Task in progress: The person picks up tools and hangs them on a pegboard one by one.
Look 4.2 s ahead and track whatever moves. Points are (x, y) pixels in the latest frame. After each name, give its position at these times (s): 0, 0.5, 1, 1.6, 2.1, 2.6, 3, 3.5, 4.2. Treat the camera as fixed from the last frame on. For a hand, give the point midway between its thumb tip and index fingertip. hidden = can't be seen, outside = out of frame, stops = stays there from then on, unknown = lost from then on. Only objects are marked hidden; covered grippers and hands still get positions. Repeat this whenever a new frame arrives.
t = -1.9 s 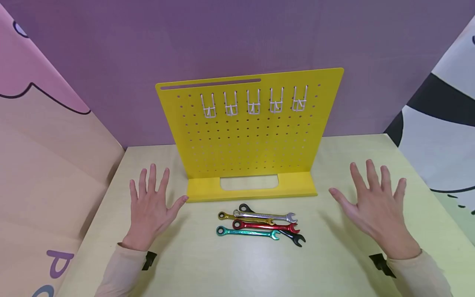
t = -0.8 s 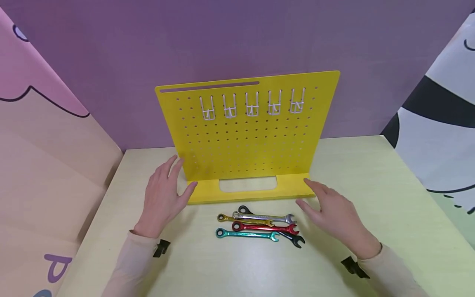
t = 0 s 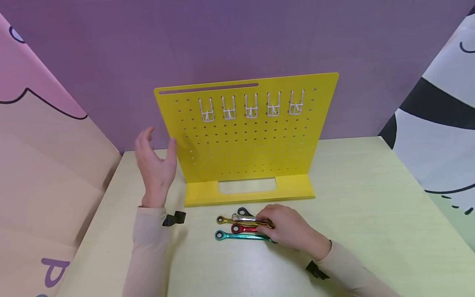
gold ratchet wrench: (244, 223) (245, 223) (246, 224) (245, 224) (245, 223) (241, 215) (240, 213) (239, 208) (238, 201)
left hand: (175, 134) (182, 135) (184, 139) (191, 144) stops
right hand: (266, 223) (265, 224) (267, 227) (267, 228) (264, 226) (258, 219) (258, 218) (258, 214) (257, 207)

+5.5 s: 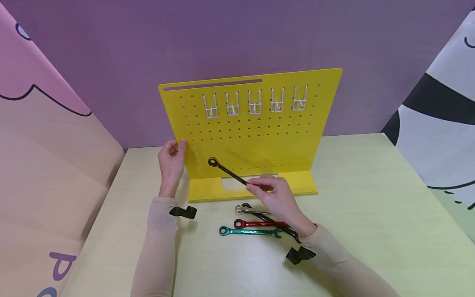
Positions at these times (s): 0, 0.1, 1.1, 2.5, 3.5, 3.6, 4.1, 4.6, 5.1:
gold ratchet wrench: (237, 177) (236, 176) (233, 159) (227, 145) (223, 140) stops
right hand: (255, 185) (255, 183) (251, 169) (245, 158) (239, 154) (238, 155) (236, 154) stops

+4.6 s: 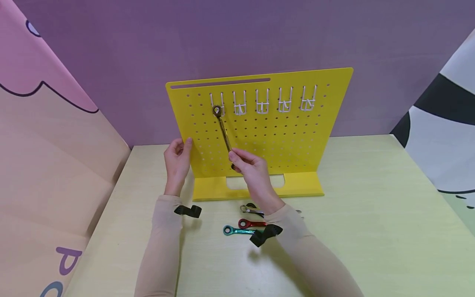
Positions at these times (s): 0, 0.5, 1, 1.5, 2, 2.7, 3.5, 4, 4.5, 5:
right hand: (239, 152) (239, 152) (239, 150) (237, 151) (232, 153) (231, 153) (233, 154) (233, 155) (236, 165) (241, 180)

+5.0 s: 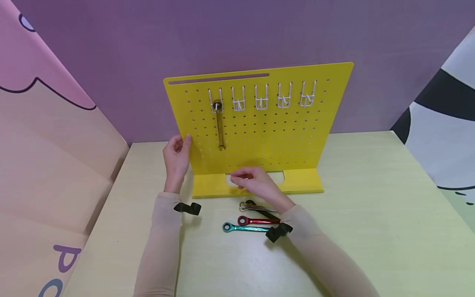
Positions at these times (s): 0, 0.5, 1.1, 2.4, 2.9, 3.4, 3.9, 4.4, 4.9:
silver combination wrench: (270, 209) (270, 209) (270, 209) (271, 210) (271, 211) (271, 211) (269, 210) (264, 205) (259, 199)
right hand: (240, 177) (250, 190) (269, 199) (276, 209) (277, 211) (278, 210) (276, 210) (271, 206) (267, 200)

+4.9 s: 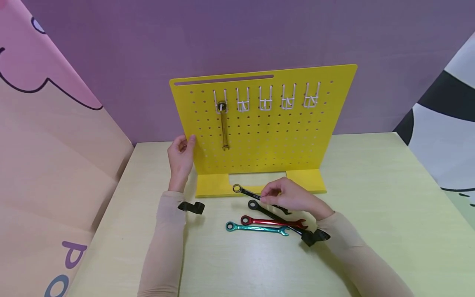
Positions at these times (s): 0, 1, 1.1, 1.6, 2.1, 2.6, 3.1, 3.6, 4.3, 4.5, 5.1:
silver combination wrench: (262, 199) (257, 186) (256, 184) (255, 177) (252, 173) (251, 166) (247, 158) (247, 152) (249, 142) (250, 140) (249, 138)
right hand: (270, 200) (264, 186) (264, 183) (262, 177) (259, 174) (259, 168) (255, 160) (255, 154) (258, 144) (258, 142) (257, 140)

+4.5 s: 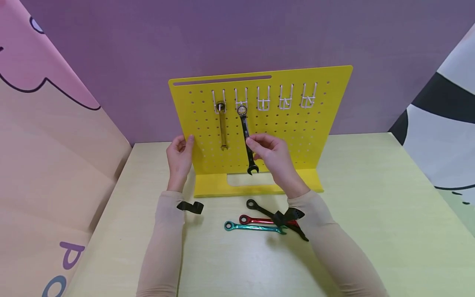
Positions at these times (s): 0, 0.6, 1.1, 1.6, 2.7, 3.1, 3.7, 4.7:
silver combination wrench: (248, 140) (247, 138) (247, 138) (247, 138) (248, 135) (246, 134) (244, 131) (241, 129)

